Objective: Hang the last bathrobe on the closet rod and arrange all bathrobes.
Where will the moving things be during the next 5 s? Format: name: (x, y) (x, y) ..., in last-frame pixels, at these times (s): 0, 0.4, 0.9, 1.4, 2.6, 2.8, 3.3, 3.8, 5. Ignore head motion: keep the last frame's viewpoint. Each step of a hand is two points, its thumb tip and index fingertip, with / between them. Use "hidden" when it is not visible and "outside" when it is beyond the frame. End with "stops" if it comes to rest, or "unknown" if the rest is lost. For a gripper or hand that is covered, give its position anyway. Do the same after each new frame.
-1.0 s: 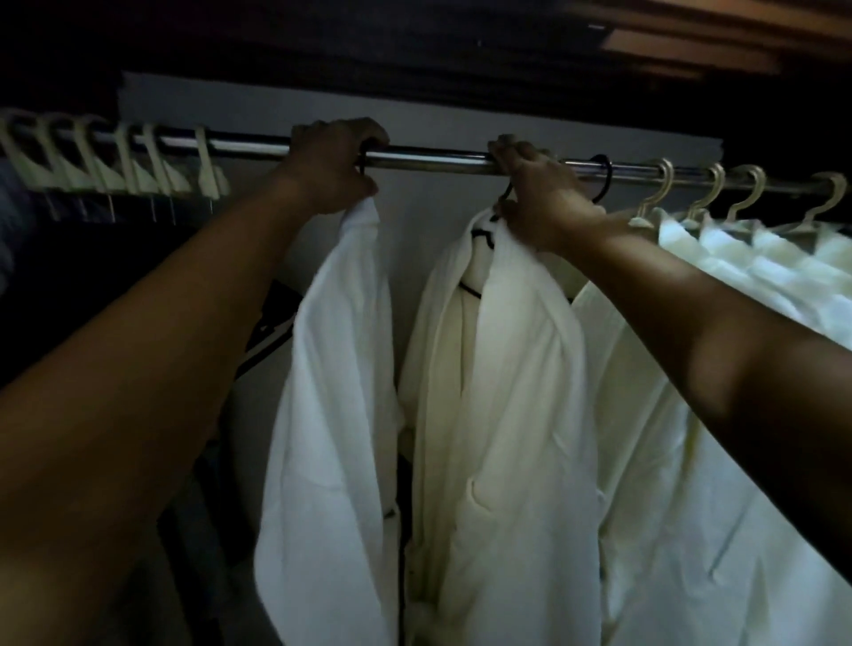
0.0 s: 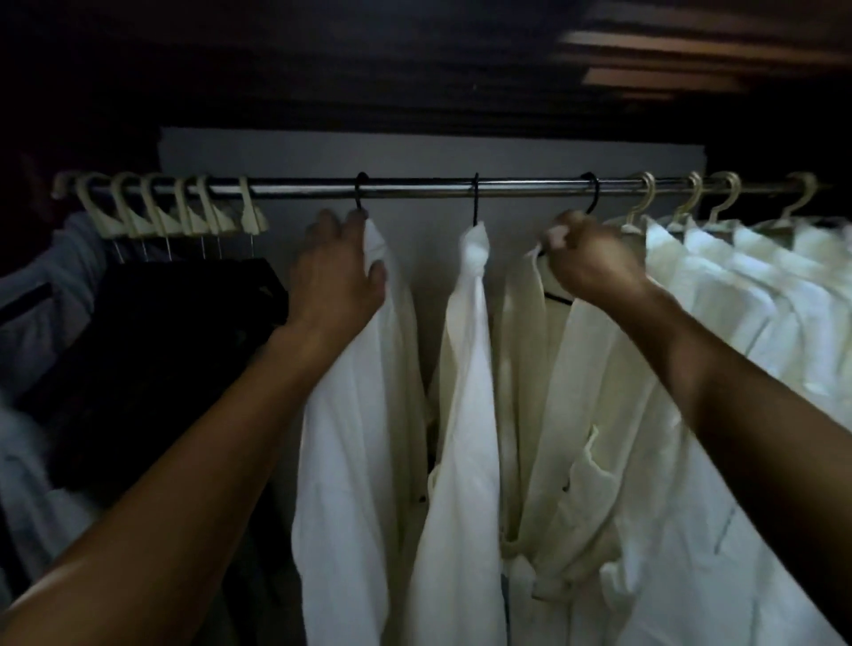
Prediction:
white bathrobe on black hanger: (357, 426) (363, 387) (363, 387) (363, 387) (363, 387) (363, 387) (363, 387) (363, 387) (327, 407)
white bathrobe on black hanger: (462, 433) (467, 445) (474, 463) (424, 422) stops
white bathrobe on black hanger: (566, 426) (566, 455) (574, 456) (577, 435) (595, 449) (595, 449) (595, 449) (595, 449) (546, 419)
white bathrobe on cream hanger: (659, 446) (659, 446) (682, 454) (664, 441) (648, 429) (661, 424) (658, 427) (684, 430) (624, 420)
white bathrobe on cream hanger: (739, 300) (739, 300) (739, 300) (792, 441) (702, 437) stops
white bathrobe on cream hanger: (828, 293) (828, 293) (828, 293) (828, 293) outside outside stops
left hand: (381, 261)/(359, 214) (473, 314)/(466, 301) (556, 279)/(541, 225) (544, 308)/(532, 267) (636, 304)/(626, 272) (668, 298)/(649, 260) (681, 316)/(673, 290) (704, 288)/(694, 280) (340, 203)/(365, 175)
right hand: (550, 235)/(561, 239) (571, 287)/(582, 285) (704, 299)/(709, 270) (725, 240)/(725, 253) (800, 242)/(788, 253) (850, 279)/outside outside outside (533, 220)/(557, 158)

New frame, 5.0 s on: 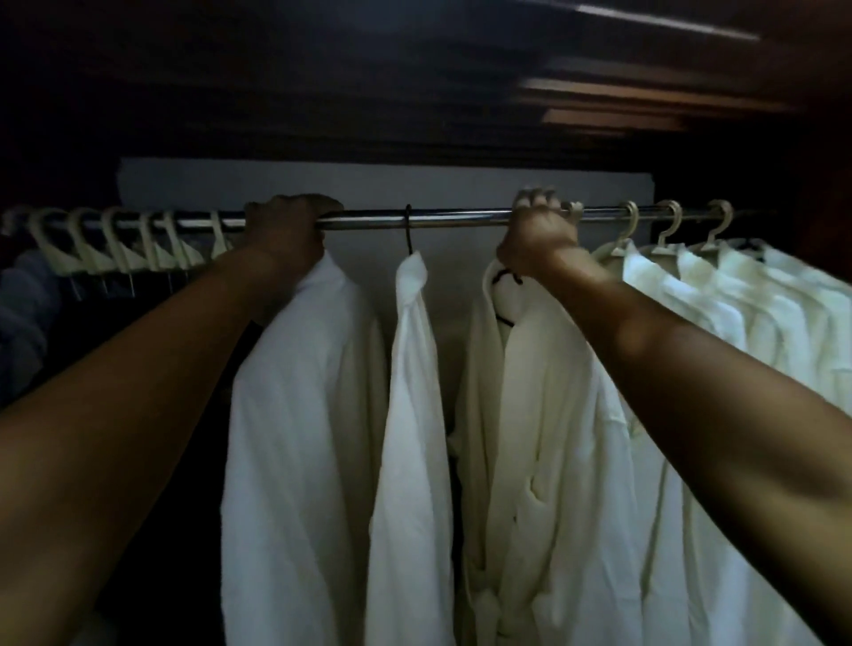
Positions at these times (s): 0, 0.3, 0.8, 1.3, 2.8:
white bathrobe on black hanger: (304, 440) (291, 464) (276, 337) stops
white bathrobe on black hanger: (526, 440) (508, 454) (499, 434) (498, 422) (499, 429)
white bathrobe on cream hanger: (666, 473) (666, 473) (670, 430) (648, 425) (648, 425)
white bathrobe on cream hanger: (752, 326) (752, 326) (752, 326) (760, 413) (694, 431)
white bathrobe on pale hanger: (832, 320) (832, 320) (832, 320) (832, 320) outside
left hand: (314, 233)/(338, 206) (372, 233)/(367, 195) (507, 253)/(500, 215) (533, 249)/(529, 208) (522, 267)/(525, 213)
right hand: (504, 247)/(523, 189) (501, 254)/(489, 203) (577, 240)/(567, 207) (639, 239)/(635, 194) (764, 267)/(763, 267)

